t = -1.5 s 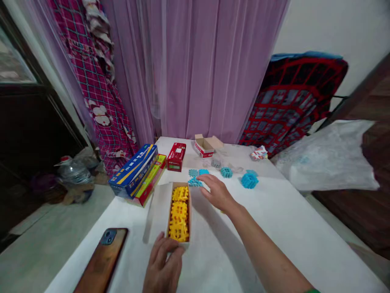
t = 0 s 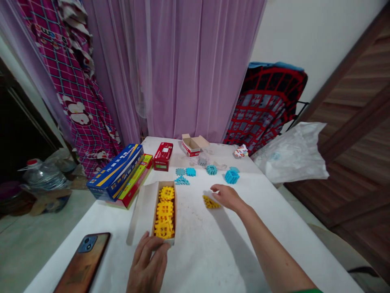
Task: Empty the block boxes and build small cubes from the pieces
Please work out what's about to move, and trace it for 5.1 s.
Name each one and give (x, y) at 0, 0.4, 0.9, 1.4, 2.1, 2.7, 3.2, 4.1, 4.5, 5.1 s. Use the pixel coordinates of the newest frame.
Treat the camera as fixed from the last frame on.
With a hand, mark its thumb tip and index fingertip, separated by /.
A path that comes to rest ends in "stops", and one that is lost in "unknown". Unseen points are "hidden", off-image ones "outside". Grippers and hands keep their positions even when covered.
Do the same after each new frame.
red carton of yellow blocks: (165, 212) (165, 212) (166, 212) (165, 213) (165, 212) (165, 213) (165, 214) hidden hidden (168, 219)
yellow triangular block piece: (210, 200) (208, 201) (206, 199) (169, 189) hidden hidden hidden hidden hidden hidden
yellow triangular block piece: (211, 204) (211, 204) (211, 204) (211, 204) (208, 203) (183, 198) hidden hidden hidden hidden
right hand: (213, 195)/(209, 190) (210, 207)/(209, 197) (205, 204)/(203, 195) (163, 190)/(171, 181) (210, 209)/(211, 200) (186, 204)/(187, 205) (184, 197)/(181, 201) (209, 170)/(213, 162) (180, 179)/(175, 179) (197, 204)/(197, 216)

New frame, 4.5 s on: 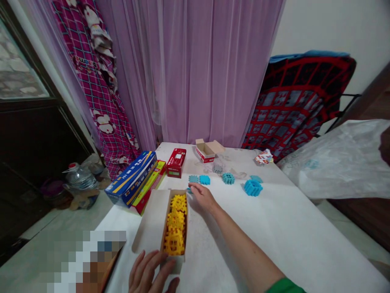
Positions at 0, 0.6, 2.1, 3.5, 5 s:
right hand: (192, 188)/(188, 186) (210, 218)/(210, 231) (204, 211)/(202, 196) (204, 212)/(198, 211) (203, 229)/(195, 226)

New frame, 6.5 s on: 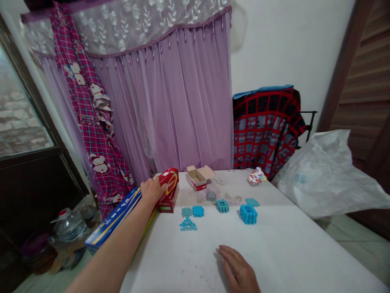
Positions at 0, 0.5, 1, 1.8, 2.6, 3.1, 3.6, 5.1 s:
white and red cardboard box: (196, 180) (196, 180) (196, 180) (203, 190) outside (175, 289) (165, 276) (180, 240)
grey square block piece: hidden hidden hidden hidden (185, 284) (179, 279) (167, 264) hidden
left hand: (166, 184)/(158, 181) (173, 197)/(168, 186) (173, 237)/(171, 223) (167, 235)/(166, 222) outside outside outside (167, 257)/(170, 258)
right hand: (224, 260)/(218, 252) (224, 261)/(217, 253) (207, 200)/(202, 195) (214, 202)/(211, 203) (210, 266)/(200, 264) (200, 241)/(192, 241) (209, 245)/(203, 244) (224, 258)/(220, 252)

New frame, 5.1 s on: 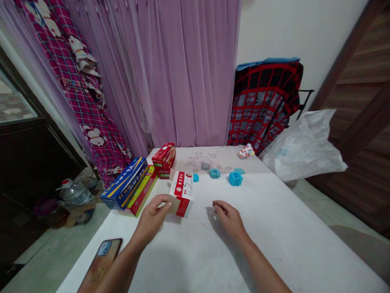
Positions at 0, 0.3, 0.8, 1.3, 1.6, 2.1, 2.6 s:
white and red cardboard box: (181, 193) (190, 203) (196, 203) (195, 212) (190, 206) (179, 195) (173, 189)
grey square block piece: hidden (186, 195) (191, 192) (196, 182) (200, 175) (205, 164) (205, 164)
left hand: (172, 203)/(173, 204) (185, 220)/(190, 220) (194, 226)/(199, 224) (187, 185)/(189, 179) (179, 185)/(182, 181) (158, 193)/(161, 184) (146, 183)/(145, 169)
right hand: (214, 205)/(211, 203) (203, 207)/(208, 194) (203, 217)/(216, 202) (202, 221)/(214, 199) (200, 223)/(209, 191) (197, 210)/(183, 204) (183, 207)/(192, 182)

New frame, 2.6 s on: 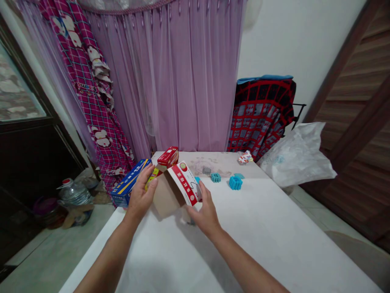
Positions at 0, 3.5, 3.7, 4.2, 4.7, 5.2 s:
white and red cardboard box: (180, 187) hidden (176, 208) (177, 207) (181, 211) (181, 212)
flat teal square block piece: hidden (186, 179) (185, 180) (185, 179) (182, 195) (177, 201)
right hand: (188, 205)/(197, 183) (188, 184)/(185, 180) (188, 184)/(186, 181) (187, 183)/(186, 179) (186, 203)/(183, 193) (201, 187)/(198, 189)

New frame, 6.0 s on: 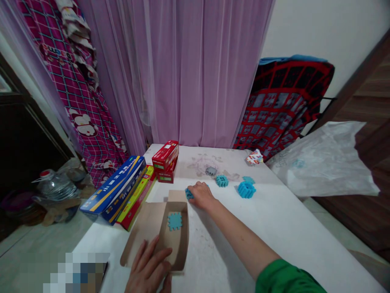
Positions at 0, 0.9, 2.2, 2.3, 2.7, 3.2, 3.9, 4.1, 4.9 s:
stack of solid blue square pieces: (191, 193) (203, 190) (173, 216) stops
stack of teal window pieces: (222, 180) (222, 180) (222, 180) (221, 179) (220, 178) (200, 196) (170, 237) stops
left hand: (161, 268)/(170, 268) (166, 267)/(173, 259) (166, 264)/(171, 253) (166, 263)/(171, 252) (166, 265)/(171, 252) (165, 263)/(167, 244) (166, 263)/(167, 242) (167, 262)/(168, 242) (167, 264)/(165, 243)
right hand: (191, 200)/(190, 194) (205, 196)/(203, 184) (222, 188)/(220, 181) (223, 182)/(226, 173) (219, 182)/(223, 176) (201, 203)/(198, 185) (199, 222)/(189, 210) (218, 202)/(213, 196) (215, 190)/(217, 181)

